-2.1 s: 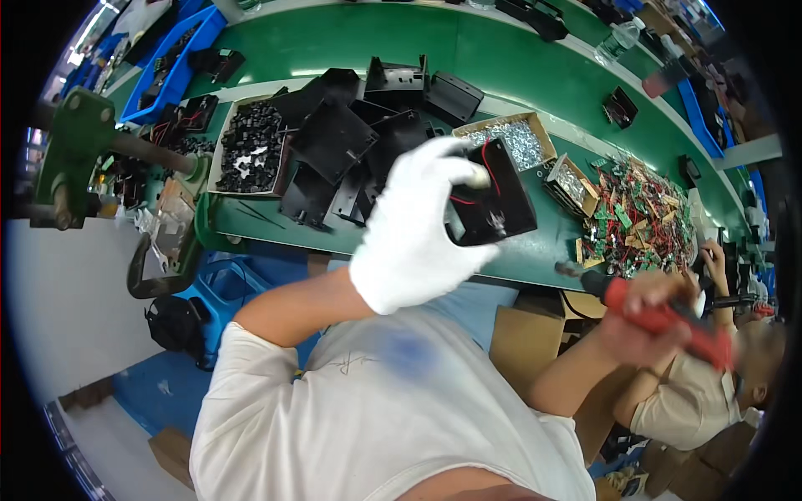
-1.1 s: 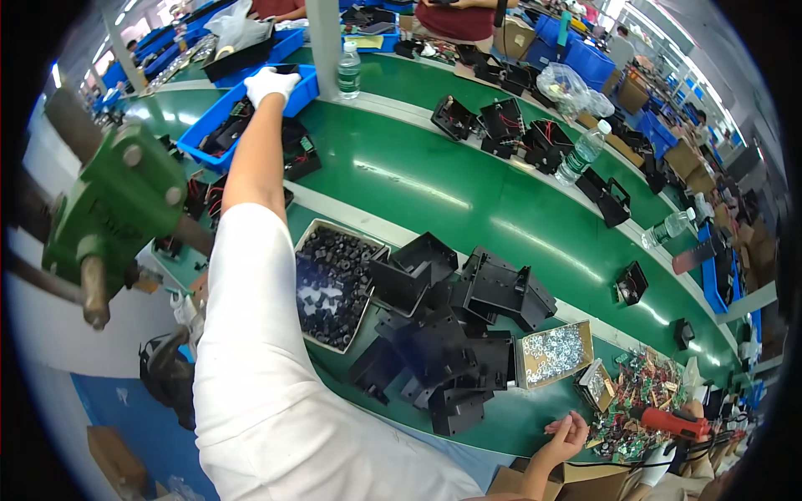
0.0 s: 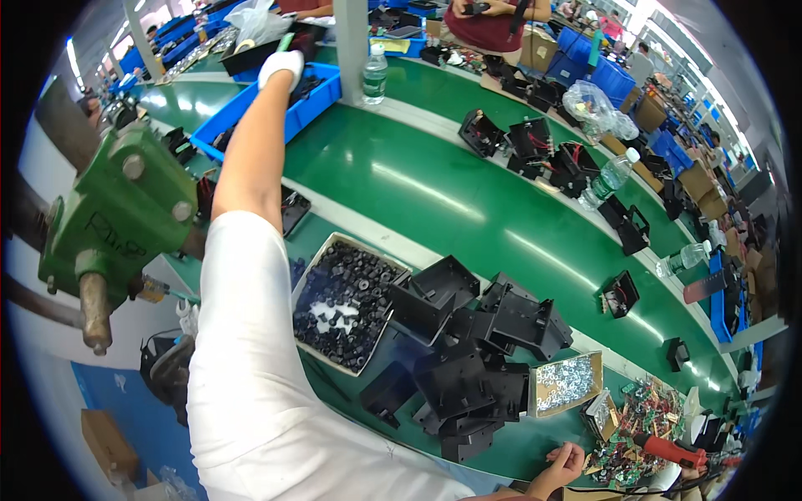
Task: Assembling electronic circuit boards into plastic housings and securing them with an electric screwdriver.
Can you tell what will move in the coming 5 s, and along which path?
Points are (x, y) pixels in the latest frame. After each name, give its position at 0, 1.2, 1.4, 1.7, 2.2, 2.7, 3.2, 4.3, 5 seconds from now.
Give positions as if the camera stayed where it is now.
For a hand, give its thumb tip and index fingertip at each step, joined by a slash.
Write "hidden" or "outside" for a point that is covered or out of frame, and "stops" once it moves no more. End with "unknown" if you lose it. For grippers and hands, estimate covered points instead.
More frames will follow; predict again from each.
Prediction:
black plastic housing with handle: hidden (628, 350) (554, 450) (553, 478) (540, 476) (550, 464) (546, 477) (519, 481) (524, 471)
left hand: (301, 55)/(295, 68) (625, 358)/(637, 326) (508, 485)/(542, 481) (536, 473)/(565, 455) (532, 474)/(541, 463) (551, 471)/(557, 457) (542, 475)/(556, 454) (517, 478)/(523, 469) (514, 473)/(525, 461)
right hand: (570, 446)/(564, 448) (577, 449)/(569, 426) (568, 466)/(563, 428) (545, 492)/(587, 461) (546, 480)/(568, 463) (566, 468)/(563, 458) (535, 485)/(559, 466) (628, 445)/(633, 442) (611, 443)/(621, 438)

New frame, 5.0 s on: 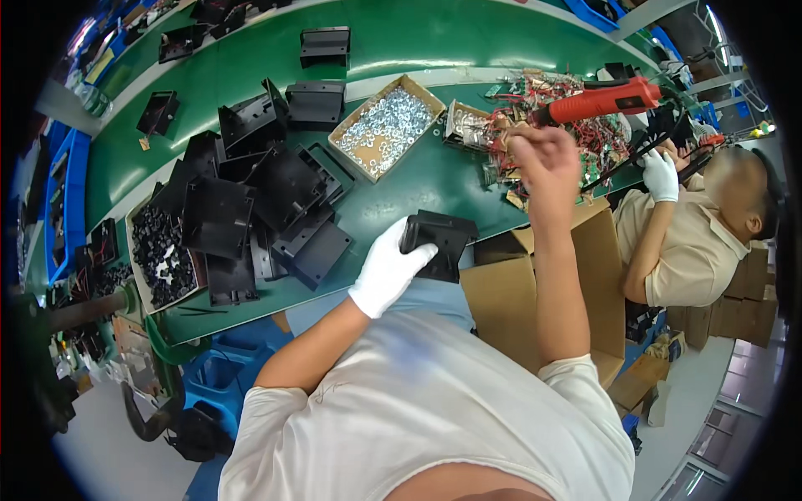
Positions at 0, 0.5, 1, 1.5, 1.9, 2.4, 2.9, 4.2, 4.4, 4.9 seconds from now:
black plastic housing with handle: (440, 244) (428, 226) (435, 222) (390, 233) (411, 256) (444, 296) (401, 250) (463, 226) (447, 222) (433, 218)
green circuit board with wires and switch: (509, 140) (486, 160) (481, 182) (460, 219) (442, 221) (456, 214) (489, 219) (549, 192) (559, 213) (516, 213)
left hand: (429, 254)/(433, 234) (415, 240)/(414, 212) (422, 221)/(431, 198) (392, 210)/(425, 204) (395, 221)/(445, 204) (433, 266)/(451, 221) (414, 222)/(461, 218) (449, 199)/(456, 172) (422, 206)/(433, 187) (406, 228)/(410, 200)
right hand: (513, 150)/(523, 139) (520, 171)/(516, 159) (509, 210)/(509, 192) (495, 256)/(487, 241) (475, 265)/(470, 257) (470, 254)/(469, 247) (469, 246)/(472, 236) (505, 201)/(507, 185) (511, 202)/(517, 186) (475, 246)/(470, 240)

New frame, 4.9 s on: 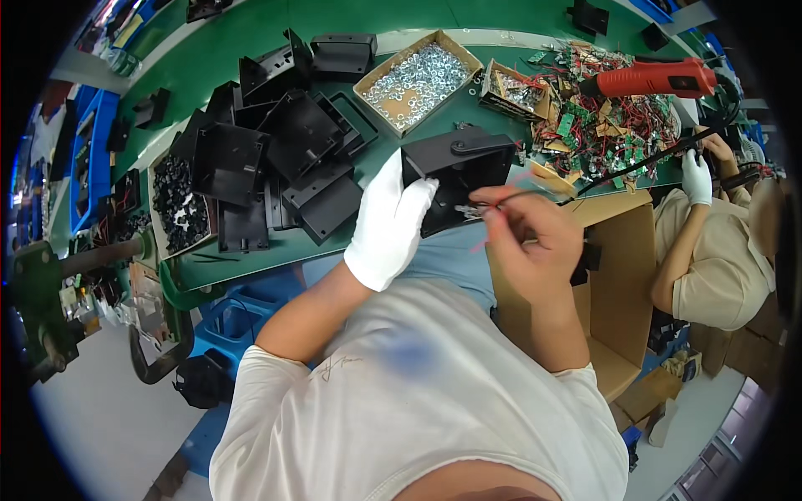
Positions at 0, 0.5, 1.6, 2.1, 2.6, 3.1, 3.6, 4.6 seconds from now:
black plastic housing with handle: (459, 175) (452, 171) (445, 153) (447, 161) (431, 182) (437, 173) (435, 166) (443, 156)
green circuit board with wires and switch: (551, 182) (473, 166) (413, 130) (417, 141) (405, 170) (411, 167) (410, 158) (414, 154)
left hand: (428, 182)/(436, 153) (428, 178)/(432, 160) (403, 175)/(389, 119) (438, 216)/(441, 185) (429, 212)/(433, 198) (428, 205)/(437, 193) (426, 186)/(434, 177) (437, 182)/(443, 174)
right hand: (501, 211)/(497, 204) (466, 190)/(465, 185) (460, 205)/(451, 206) (463, 221)/(460, 221) (533, 82)/(530, 72) (516, 90)/(518, 89) (518, 82)/(518, 79) (464, 180)/(468, 168)

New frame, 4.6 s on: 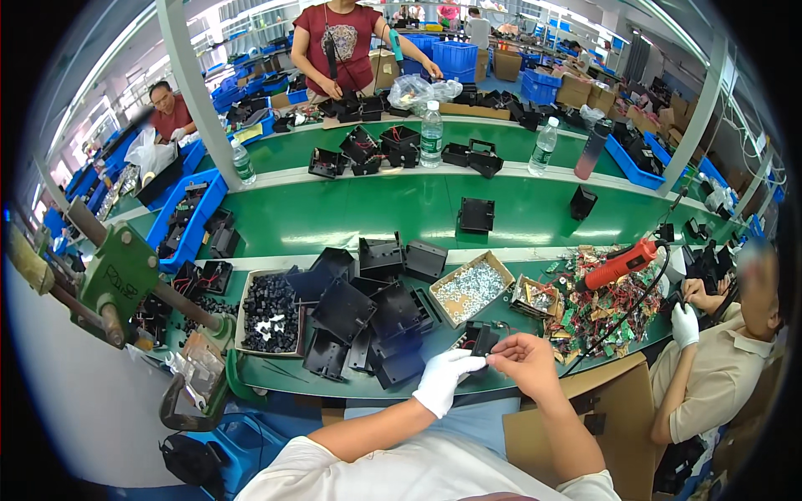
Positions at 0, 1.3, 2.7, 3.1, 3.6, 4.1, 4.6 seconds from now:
black plastic housing with handle: (480, 343) (460, 357) (476, 350) (476, 355) (475, 350) (472, 348) (481, 343)

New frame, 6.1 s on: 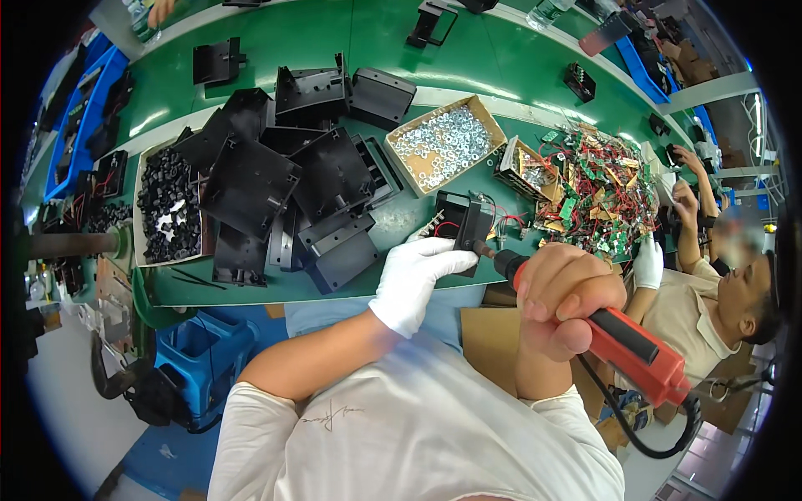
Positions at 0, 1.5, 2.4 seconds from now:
black plastic housing with handle: (461, 223) (493, 249) (470, 230)
red electric screwdriver: (601, 328) (654, 190) (654, 190)
green circuit board with wires and switch: (432, 224) (447, 237) (439, 216)
left hand: (465, 260)/(469, 253) (474, 289)/(483, 263) (467, 288)/(465, 263)
right hand: (571, 343)/(564, 312) (497, 256)/(499, 246) (492, 286)/(506, 272)

